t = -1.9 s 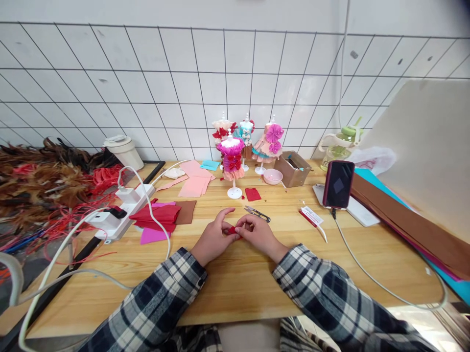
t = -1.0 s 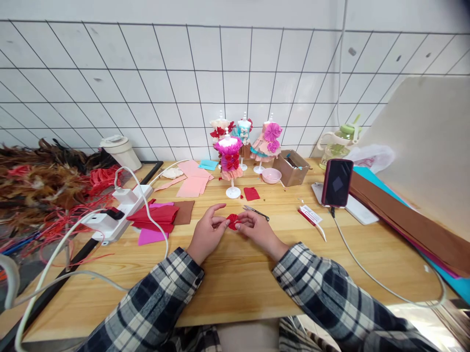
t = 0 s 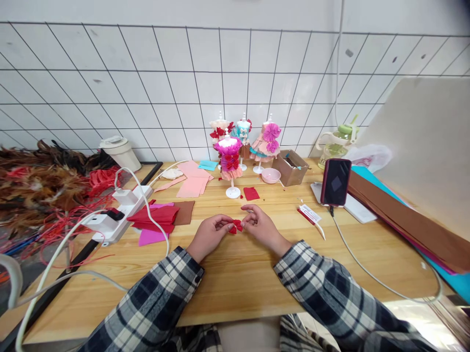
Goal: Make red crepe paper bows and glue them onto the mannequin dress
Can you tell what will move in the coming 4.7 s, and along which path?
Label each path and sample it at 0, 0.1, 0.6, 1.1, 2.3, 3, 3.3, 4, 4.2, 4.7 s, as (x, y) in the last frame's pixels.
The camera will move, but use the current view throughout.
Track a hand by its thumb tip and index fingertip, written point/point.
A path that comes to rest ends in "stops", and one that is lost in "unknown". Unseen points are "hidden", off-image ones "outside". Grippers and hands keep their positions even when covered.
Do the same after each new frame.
red crepe paper bow: (235, 226) (234, 224) (228, 217) stops
small red paper strip: hidden hidden hidden hidden (236, 231) (231, 223) (231, 225) (232, 230) (234, 225) (226, 216)
white tape strip: (321, 230) (321, 230) (321, 230) (316, 225) (246, 226) (236, 220) hidden hidden hidden hidden
left hand: (234, 225)/(234, 223) (231, 223)/(232, 217) (224, 220)/(225, 207) (229, 224)/(233, 219) (235, 227)/(241, 232) (231, 223)/(234, 224) (227, 220)/(227, 207) (231, 232)/(232, 234) (232, 229)/(235, 233) (224, 216)/(227, 219)
right hand: (241, 223)/(241, 211) (243, 224)/(242, 212) (322, 225)/(326, 232) (316, 226)/(318, 231) (259, 227)/(260, 229) (240, 223)/(238, 218) (242, 221)/(240, 223) (236, 228)/(236, 230) (237, 226)/(236, 229) (292, 208)/(293, 204)

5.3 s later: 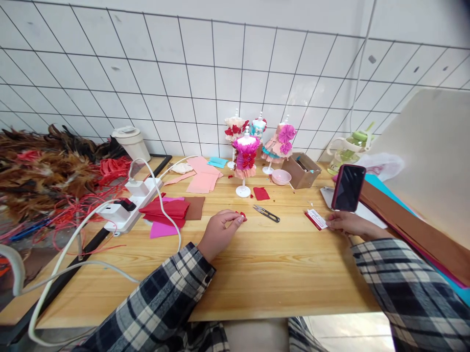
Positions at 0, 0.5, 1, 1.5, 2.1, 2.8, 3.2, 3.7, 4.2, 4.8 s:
small red paper strip: (244, 217) (246, 211) (244, 213) (248, 217) (246, 220) (242, 222) (242, 225) (244, 225) (244, 225) (249, 229)
left hand: (244, 218)/(246, 222) (236, 214)/(246, 212) (234, 214)/(244, 212) (245, 223)/(250, 218) (246, 223)/(250, 222) (242, 223)/(243, 225) (241, 223)/(245, 227) (242, 227)/(244, 230) (242, 227)/(245, 230) (245, 229)/(249, 233)
right hand: (324, 225)/(327, 224) (312, 215)/(313, 210) (252, 220)/(247, 215) (254, 217)/(253, 217) (248, 218)/(249, 220) (246, 223)/(241, 222) (246, 225)/(240, 222) (246, 224)/(243, 224) (247, 223)/(245, 224) (294, 174)/(296, 177)

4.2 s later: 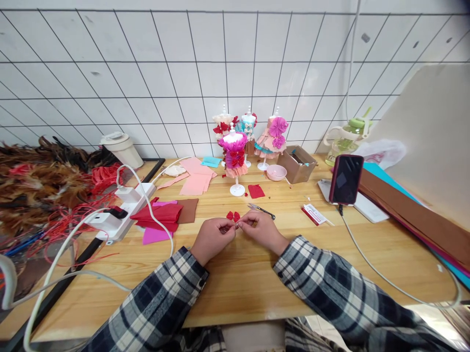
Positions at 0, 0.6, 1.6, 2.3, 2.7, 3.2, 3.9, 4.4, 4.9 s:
left hand: (234, 229)/(238, 231) (236, 231)/(241, 235) (236, 226)/(243, 226) (236, 226)/(243, 227) (225, 213)/(223, 209) (230, 212)/(224, 215) (234, 218)/(227, 215) stops
right hand: (239, 224)/(238, 226) (284, 170)/(288, 173) (246, 219)/(241, 212) (241, 226)/(237, 224) (251, 212)/(244, 210) (247, 217)/(243, 205) (241, 226)/(234, 221) (241, 228)/(233, 220) (247, 225)/(241, 210)

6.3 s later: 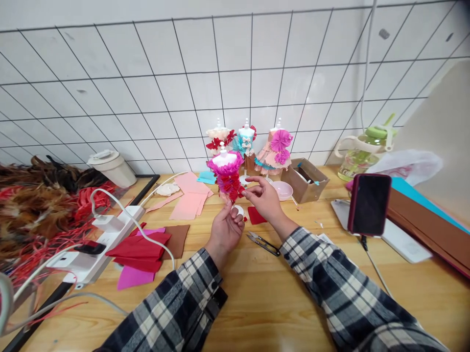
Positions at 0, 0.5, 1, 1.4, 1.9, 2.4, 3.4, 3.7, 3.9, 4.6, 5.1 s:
red crepe paper bow: (236, 193) (234, 196) (230, 197) (228, 197) (229, 200) (230, 201) (227, 204) stops
small pink plastic dish: (282, 190) (282, 190) (282, 190) (282, 190) (282, 190) (282, 190) (277, 191) (269, 206) (255, 246) (243, 261) (245, 272)
left hand: (232, 201)/(232, 210) (229, 198)/(232, 209) (226, 199)/(227, 206) (232, 203)/(232, 206) (232, 207)/(233, 207) (234, 205)/(236, 204) (239, 236)/(239, 235) (240, 257)/(234, 228) (252, 278)/(231, 225) (249, 288)/(236, 240) (255, 303)/(247, 252)
right hand: (243, 193)/(246, 182) (242, 195)/(243, 185) (238, 196)/(239, 187) (235, 199)/(236, 198) (235, 201)/(236, 201) (235, 202)/(239, 203) (283, 200)/(281, 199) (279, 227)/(273, 225) (271, 269)/(263, 263) (265, 282)/(258, 271) (251, 265)/(252, 263)

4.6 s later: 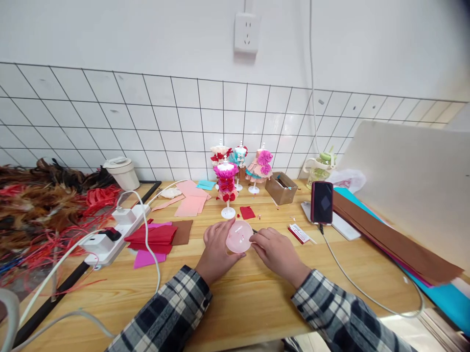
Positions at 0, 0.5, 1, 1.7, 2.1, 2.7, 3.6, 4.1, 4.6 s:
small pink plastic dish: (239, 237) (241, 244) (239, 242) (232, 231) (229, 228) (207, 217) (201, 212) stops
left hand: (244, 253)/(235, 220) (248, 261)/(243, 227) (249, 260)/(240, 226) (240, 247)/(239, 227) (237, 243)/(230, 233) (215, 227)/(210, 224) (228, 207)/(222, 195) (230, 202)/(229, 207) (228, 203)/(227, 209)
right hand: (255, 244)/(250, 241) (246, 238)/(245, 239) (245, 237)/(244, 238) (241, 231)/(239, 226) (243, 229)/(244, 227) (241, 209)/(244, 208) (229, 185)/(230, 184) stops

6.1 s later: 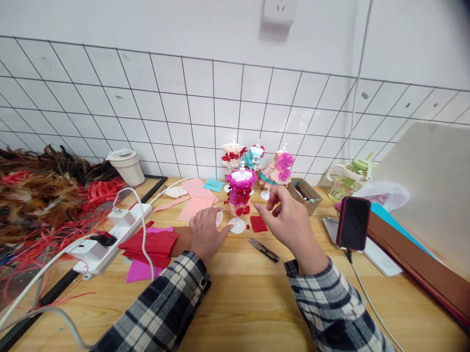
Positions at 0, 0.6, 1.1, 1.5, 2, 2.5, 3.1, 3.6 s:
small pink plastic dish: (214, 217) (218, 234) (232, 253) (234, 255) (235, 256) (229, 246) (228, 249) (225, 244)
left hand: (229, 225)/(220, 210) (224, 246)/(206, 215) (235, 269)/(223, 236) (236, 271)/(224, 236) (238, 274)/(224, 235) (235, 269)/(228, 244) (230, 264)/(226, 240) (231, 264)/(225, 253)
right hand: (258, 206)/(269, 204) (240, 244)/(239, 240) (247, 252)/(244, 255) (247, 255)/(245, 257) (244, 257)/(246, 259) (237, 247)/(237, 247) (236, 244)/(233, 243) (232, 250)/(231, 249)

